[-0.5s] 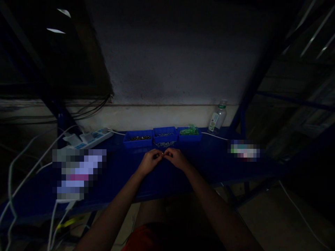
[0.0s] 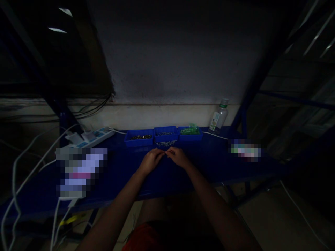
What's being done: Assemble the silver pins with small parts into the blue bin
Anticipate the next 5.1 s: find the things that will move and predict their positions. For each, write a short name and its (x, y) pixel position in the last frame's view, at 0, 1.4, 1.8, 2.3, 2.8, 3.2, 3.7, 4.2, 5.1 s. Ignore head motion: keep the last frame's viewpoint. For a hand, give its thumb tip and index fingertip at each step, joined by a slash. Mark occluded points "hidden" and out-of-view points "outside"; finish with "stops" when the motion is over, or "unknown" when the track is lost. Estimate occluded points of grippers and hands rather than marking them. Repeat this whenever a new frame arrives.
thin silver pin: (165, 153) (166, 154) (164, 151) (165, 152) (166, 154) (165, 152) (166, 133) hidden hidden
left hand: (164, 155)/(166, 155) (167, 157)/(168, 155) (163, 153)/(164, 153) (163, 153)/(164, 154) (168, 157)/(169, 154) (165, 156)/(166, 155) (165, 132)/(162, 131) (161, 149)/(160, 148) (158, 146)/(157, 147)
right hand: (166, 152)/(167, 155) (167, 156)/(165, 156) (167, 152)/(166, 152) (168, 151)/(166, 151) (167, 156)/(166, 157) (168, 151)/(166, 152) (175, 149)/(173, 147) stops

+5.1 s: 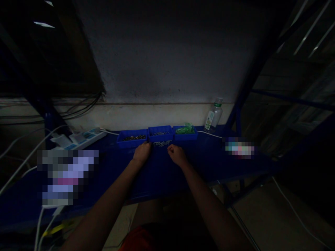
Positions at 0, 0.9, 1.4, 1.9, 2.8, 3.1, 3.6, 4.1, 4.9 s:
thin silver pin: hidden (162, 154) (161, 153) (160, 155) (159, 153) (159, 153) (160, 153) (157, 134) hidden
left hand: (152, 147)/(152, 148) (160, 155)/(161, 155) (158, 154)/(159, 155) (159, 155)/(160, 155) (157, 155)/(159, 155) (158, 155)/(160, 154) (157, 157)/(159, 156) (156, 137)/(154, 136) (154, 147)/(151, 148)
right hand: (169, 150)/(168, 150) (164, 153)/(163, 154) (164, 152)/(163, 153) (162, 156)/(161, 157) (163, 153)/(162, 153) (161, 157)/(160, 157) (163, 151)/(162, 152) (170, 149)/(168, 146) (169, 151)/(166, 150)

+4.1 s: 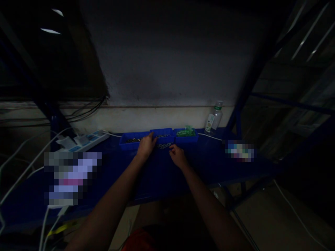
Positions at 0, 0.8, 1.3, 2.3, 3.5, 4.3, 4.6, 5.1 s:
thin silver pin: hidden hidden (158, 150) (162, 155) (161, 155) (162, 156) (162, 154) (160, 138)
left hand: (158, 139)/(155, 138) (155, 149)/(153, 150) (158, 152)/(158, 153) (160, 156)/(162, 156) (160, 156)/(161, 156) (160, 158)/(161, 158) (159, 157)/(160, 156) (158, 140)/(158, 139)
right hand: (171, 151)/(169, 148) (170, 152)/(168, 152) (165, 154)/(165, 151) (164, 155)/(164, 155) (165, 154)/(163, 155) (164, 155)/(162, 155) (165, 153)/(164, 154) (165, 156)/(163, 154)

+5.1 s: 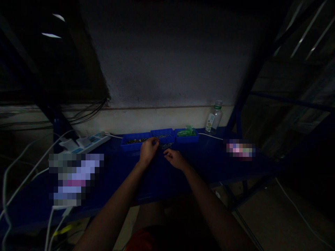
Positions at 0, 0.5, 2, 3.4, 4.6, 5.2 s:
thin silver pin: hidden hidden (164, 155) (164, 156) (163, 153) (161, 140)
left hand: (159, 141)/(159, 140) (154, 151)/(149, 152) (164, 156)/(165, 159) (166, 159)/(166, 157) (161, 154)/(163, 153) (160, 143)/(158, 144)
right hand: (166, 157)/(164, 155) (166, 156)/(164, 155) (166, 156)/(164, 156) (165, 158)/(164, 159) (166, 155)/(164, 155) (173, 151)/(171, 147)

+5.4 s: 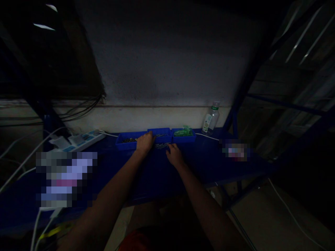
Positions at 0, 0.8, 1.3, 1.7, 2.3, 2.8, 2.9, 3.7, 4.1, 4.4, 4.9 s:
left hand: (156, 137)/(152, 135) (155, 157)/(156, 153) (157, 159)/(158, 159) (156, 158)/(156, 160) (155, 159)/(156, 160) (155, 160)/(156, 160) (155, 160)/(156, 160) (155, 157)/(156, 159) (157, 158)/(157, 158) stops
right hand: (168, 151)/(167, 145) (169, 153)/(165, 153) (164, 158)/(160, 159) (174, 152)/(174, 151) (180, 150)/(183, 147) (179, 148)/(179, 148) (177, 149)/(177, 149) (163, 157)/(161, 155) (162, 156)/(162, 157) (162, 156)/(161, 157) (161, 158)/(160, 159)

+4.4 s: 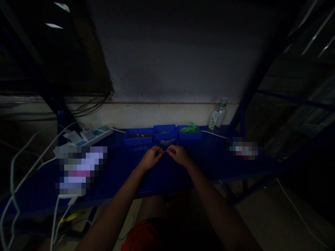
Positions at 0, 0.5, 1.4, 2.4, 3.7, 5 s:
thin silver pin: (165, 151) (165, 152) (165, 152) (163, 134) hidden hidden
left hand: (163, 153)/(164, 154) (165, 152)/(166, 153) (165, 152)/(166, 151) (162, 137)/(160, 138) (167, 154)/(167, 153) (166, 152)/(168, 151)
right hand: (168, 151)/(167, 152) (167, 153)/(166, 155) (167, 153)/(165, 153) (185, 143)/(184, 140) (167, 151)/(165, 152) (166, 153)/(165, 153)

